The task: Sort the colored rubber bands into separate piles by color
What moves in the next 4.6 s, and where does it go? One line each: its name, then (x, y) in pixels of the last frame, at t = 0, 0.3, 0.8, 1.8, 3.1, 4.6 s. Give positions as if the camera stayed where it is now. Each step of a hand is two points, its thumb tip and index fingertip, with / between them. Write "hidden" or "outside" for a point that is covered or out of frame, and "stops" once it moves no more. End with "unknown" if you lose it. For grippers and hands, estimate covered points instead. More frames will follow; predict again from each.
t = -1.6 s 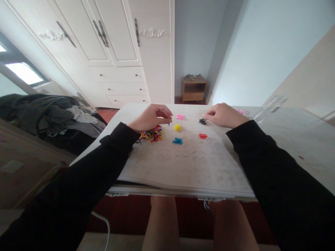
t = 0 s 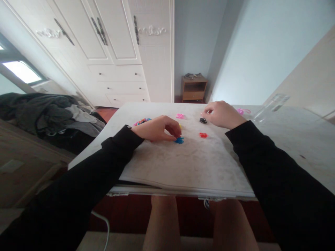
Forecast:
left hand: (177, 141)/(180, 139) (174, 133)/(176, 131) (158, 135)/(166, 133) (166, 131)/(168, 125) (176, 121)/(173, 118) (174, 128)/(173, 123)
right hand: (202, 114)/(203, 117) (202, 114)/(203, 117) (202, 114)/(203, 118) (199, 116)/(201, 120) (175, 134)/(169, 130) (182, 123)/(178, 126)

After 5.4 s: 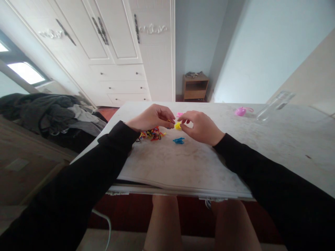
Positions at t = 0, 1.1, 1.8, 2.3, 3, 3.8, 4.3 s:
red rubber band: (172, 122) (176, 122) (202, 126) hidden hidden hidden hidden
blue rubber band: hidden hidden (174, 125) (175, 126) (175, 129) (179, 140) hidden
left hand: (176, 129)/(173, 122) (178, 129)/(175, 122) (177, 128)/(174, 123) (177, 128)/(174, 123) (181, 132)/(175, 126) (181, 124)/(176, 123) (180, 125)/(175, 123)
right hand: (181, 125)/(178, 125) (182, 124)/(180, 127) (203, 124)/(208, 125) (196, 125)/(198, 125) (177, 130)/(178, 132) (181, 139)/(182, 142) (181, 128)/(178, 131)

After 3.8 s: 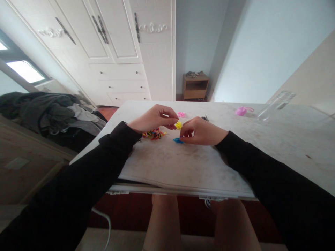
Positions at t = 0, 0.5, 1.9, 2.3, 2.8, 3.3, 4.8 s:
blue rubber band: hidden hidden hidden hidden hidden (163, 116) (174, 120)
left hand: (181, 124)/(177, 122) (180, 124)/(176, 122) (160, 118)/(159, 117) (161, 124)/(162, 121) (161, 121)/(163, 118) (164, 120)/(163, 115) (174, 123)/(175, 119)
right hand: (181, 139)/(183, 141) (182, 127)/(179, 131) (185, 127)/(181, 127) (184, 127)/(181, 128) (184, 127)/(180, 129) (184, 127)/(180, 130) (177, 134)/(170, 131)

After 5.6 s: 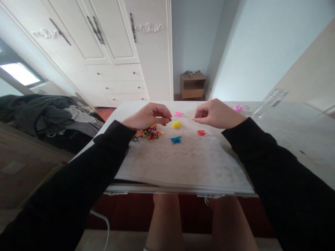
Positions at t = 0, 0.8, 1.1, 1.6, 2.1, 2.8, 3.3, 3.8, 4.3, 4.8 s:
black rubber band: hidden (173, 125) (173, 125) (199, 110) hidden hidden hidden hidden hidden hidden
blue rubber band: (170, 121) hidden hidden (172, 122) (171, 119) (177, 123) (178, 123) (179, 138) hidden hidden
left hand: (171, 123)/(169, 120) (173, 129)/(170, 122) (175, 130)/(171, 122) (174, 127)/(171, 121) (174, 122)/(170, 118) (177, 123)/(179, 123) (180, 123)/(176, 123) (179, 137)/(178, 137) (170, 126)/(170, 126) (160, 136)/(159, 135)
right hand: (193, 121)/(197, 123) (179, 126)/(179, 127) (174, 128)/(174, 131) (202, 111)/(202, 114) (204, 115)/(203, 115) (201, 114)/(200, 116) (200, 115)/(200, 117) (199, 117)/(199, 119) stops

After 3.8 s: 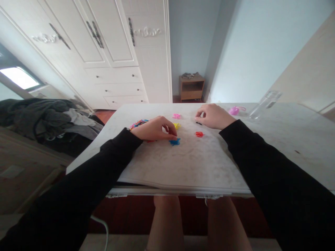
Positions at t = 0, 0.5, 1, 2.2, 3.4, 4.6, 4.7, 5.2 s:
red rubber band: hidden hidden hidden (162, 116) hidden (186, 114) (193, 120) (200, 131)
left hand: (177, 139)/(176, 139) (168, 128)/(169, 128) (158, 138)/(157, 137) (167, 116)/(160, 117) (179, 107)/(174, 106) (185, 117)/(181, 113) stops
right hand: (197, 118)/(197, 120) (196, 119)/(197, 121) (196, 119)/(196, 121) (192, 117)/(193, 120) (181, 123)/(178, 123) (192, 115)/(191, 118) (198, 119)/(196, 121) (202, 131)/(204, 132)

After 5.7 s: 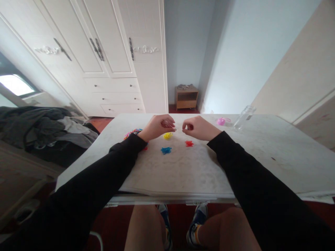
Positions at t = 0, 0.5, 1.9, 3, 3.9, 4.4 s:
yellow rubber band: hidden (177, 131) (178, 130) (181, 125) (174, 133) (170, 136)
left hand: (177, 132)/(173, 125) (177, 133)/(174, 128) (178, 133)/(177, 121) (171, 122)/(168, 118) (164, 120)/(164, 118) (161, 121)/(162, 121)
right hand: (184, 131)/(184, 132) (181, 130)/(179, 133) (178, 131)/(177, 130) (182, 125)/(182, 128) (176, 134)/(175, 135) (173, 136)/(170, 136)

